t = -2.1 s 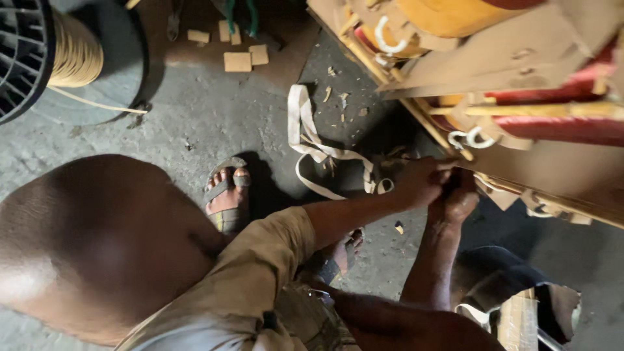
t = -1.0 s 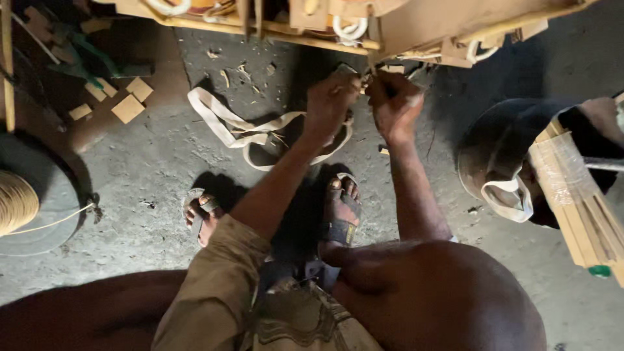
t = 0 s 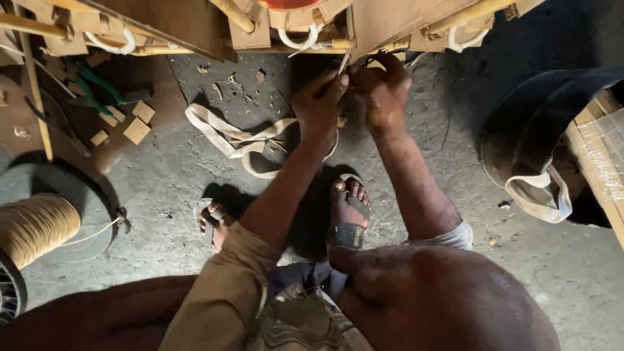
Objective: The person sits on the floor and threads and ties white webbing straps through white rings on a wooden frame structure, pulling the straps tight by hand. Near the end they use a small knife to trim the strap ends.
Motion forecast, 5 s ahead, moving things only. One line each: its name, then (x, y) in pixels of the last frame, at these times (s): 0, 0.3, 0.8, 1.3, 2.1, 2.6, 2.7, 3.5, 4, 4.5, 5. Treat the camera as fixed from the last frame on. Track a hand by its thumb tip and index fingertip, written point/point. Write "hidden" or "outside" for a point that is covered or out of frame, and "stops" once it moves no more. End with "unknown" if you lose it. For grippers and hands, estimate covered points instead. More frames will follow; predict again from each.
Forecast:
white cloth strap: (255, 139) (257, 139) (249, 140) (249, 140) (252, 139) (250, 141) (250, 141) (255, 139) (286, 166) (243, 146) (243, 145)
left hand: (351, 66)/(346, 62) (353, 72)/(336, 50) (339, 70)/(334, 62) (341, 67)/(332, 76) (360, 67)/(363, 75) (353, 68)/(362, 67) (351, 72)/(360, 67) (339, 61)/(340, 61) (342, 107)/(357, 80) (365, 53)/(355, 45) (374, 60)/(366, 51)
right hand: (357, 58)/(365, 37) (359, 70)/(368, 59) (389, 53)/(395, 67) (361, 84)/(365, 87) (348, 90)/(360, 81) (351, 78)/(355, 74) (350, 71)/(359, 69) (383, 70)/(380, 62) (363, 99)/(363, 93) (357, 127)/(354, 121) (244, 165)/(244, 153)

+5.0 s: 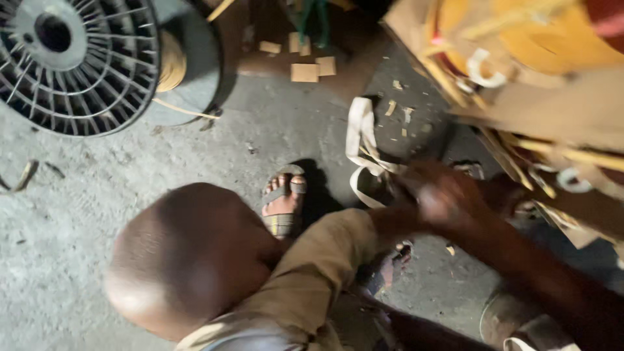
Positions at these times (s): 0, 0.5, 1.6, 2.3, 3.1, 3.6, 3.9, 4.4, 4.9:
white cloth strap: (369, 161) (353, 157) (393, 173) (407, 179) (393, 174) (420, 200) (420, 212) (385, 174) (405, 171)
bare metal cutting pliers: (295, 24) (295, 24) (469, 260) (480, 210) (466, 202) (483, 215) stops
left hand: (557, 217)/(543, 200) (500, 154)/(504, 139) (512, 196)/(504, 196) (500, 195)/(491, 202) (475, 196)/(471, 192) (457, 190)/(456, 178) (436, 197)/(441, 189) (412, 140)/(414, 135) (417, 150)/(428, 132)
right hand: (395, 193)/(399, 183) (227, 19)/outside (457, 268)/(456, 256) (469, 221)/(475, 215) (460, 200)/(474, 199) (437, 208)/(460, 172) (427, 232)/(463, 183) (410, 163)/(409, 158) (462, 135)/(469, 122)

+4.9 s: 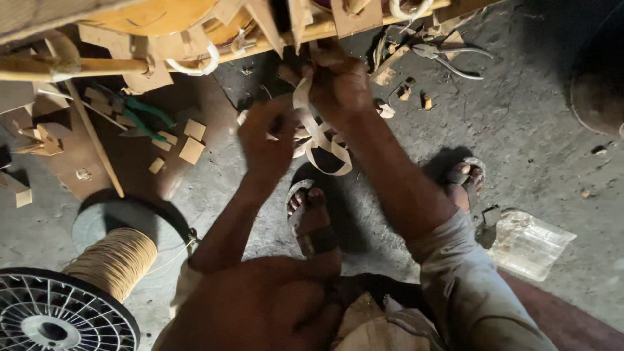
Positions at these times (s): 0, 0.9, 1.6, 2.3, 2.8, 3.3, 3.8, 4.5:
white cloth strap: (314, 132) (309, 140) (311, 136) (305, 143) (307, 142) (312, 147) (316, 147) (321, 124)
left hand: (300, 104)/(287, 82) (252, 47)/(252, 40) (264, 24)/(265, 17) (283, 69)/(284, 87) (298, 94)/(291, 106) (308, 97)/(301, 92) (306, 99)/(298, 102) (309, 86)/(310, 98)
right hand: (312, 44)/(303, 25) (313, 57)/(308, 51) (309, 56)/(307, 52) (314, 72)/(311, 54) (300, 63)/(299, 48) (298, 87)/(305, 55) (286, 98)/(296, 49) (322, 142)/(320, 135)

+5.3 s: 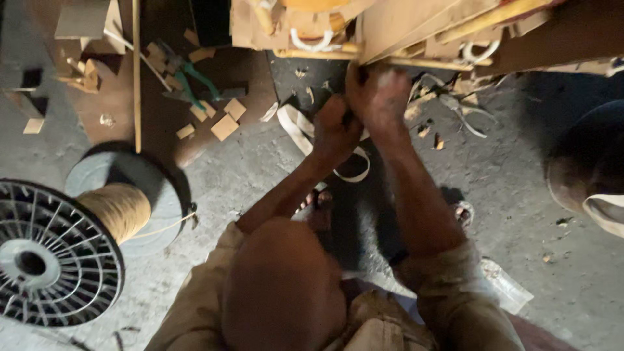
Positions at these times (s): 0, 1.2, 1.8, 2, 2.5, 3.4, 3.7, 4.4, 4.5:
white cloth strap: (310, 137) (349, 140) (346, 139) (341, 136) (339, 139) (344, 143) stops
left hand: (363, 103)/(355, 103) (354, 89)/(351, 79) (348, 86)/(339, 67) (336, 80)/(334, 74) (335, 75)/(331, 78) (358, 81)/(362, 81) (356, 75)/(361, 80) (349, 90)/(361, 89) (353, 89)/(363, 88)
right hand: (347, 61)/(357, 63) (361, 80)/(363, 66) (373, 85)/(372, 89) (388, 75)/(394, 79) (373, 110)/(367, 100) (365, 97)/(364, 87) (370, 98)/(362, 87) (363, 95)/(358, 79) (363, 91)/(359, 78)

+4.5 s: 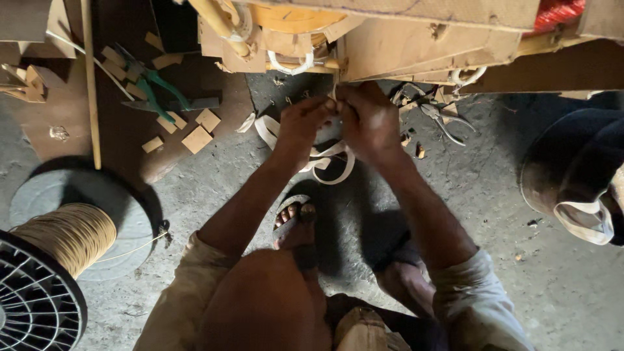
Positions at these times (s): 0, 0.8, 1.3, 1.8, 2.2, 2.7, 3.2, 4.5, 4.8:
white cloth strap: (327, 154) (331, 151) (332, 153) (340, 143) (329, 152) (326, 153) (326, 154) (306, 156) (349, 172)
bare metal cutting pliers: (444, 120) (444, 120) (444, 120) (444, 120) (443, 120) (373, 123) (361, 111) (401, 117) (415, 117)
left hand: (334, 100)/(343, 98) (318, 95)/(315, 92) (322, 107)/(330, 99) (339, 93)/(322, 85) (341, 84)/(331, 93) (343, 86)/(336, 92) (338, 87)/(345, 92) (380, 155)/(381, 144) (433, 162)/(433, 147)
right hand: (344, 103)/(340, 90) (365, 104)/(357, 89) (363, 116)/(361, 117) (426, 140)/(435, 119) (438, 131)/(438, 118) (373, 145)/(387, 141) (361, 128)/(364, 108) (390, 156)/(399, 106) (428, 190)/(433, 146)

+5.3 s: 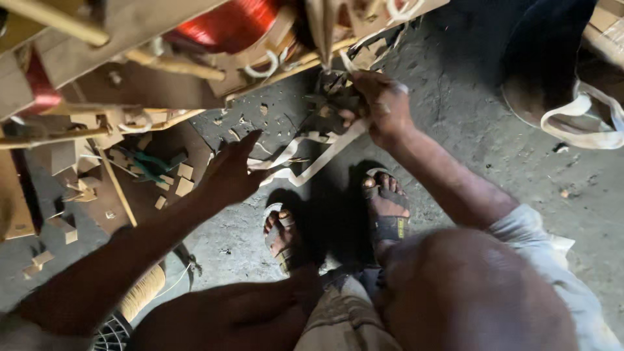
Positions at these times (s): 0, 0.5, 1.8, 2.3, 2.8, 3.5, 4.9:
white cloth strap: (307, 168) (283, 156) (274, 158) (282, 159) (273, 162) (273, 158) (293, 149)
left hand: (270, 166)/(263, 134) (356, 76)/(331, 33) (290, 77)/(291, 66) (305, 61)/(309, 71) (333, 97)/(328, 103) (337, 93)/(332, 101) (338, 100)/(333, 104)
right hand: (358, 75)/(350, 80) (344, 58)/(331, 49) (338, 84)/(334, 66) (354, 106)/(353, 82) (330, 82)/(333, 59) (334, 96)/(327, 64) (356, 59)/(341, 52)

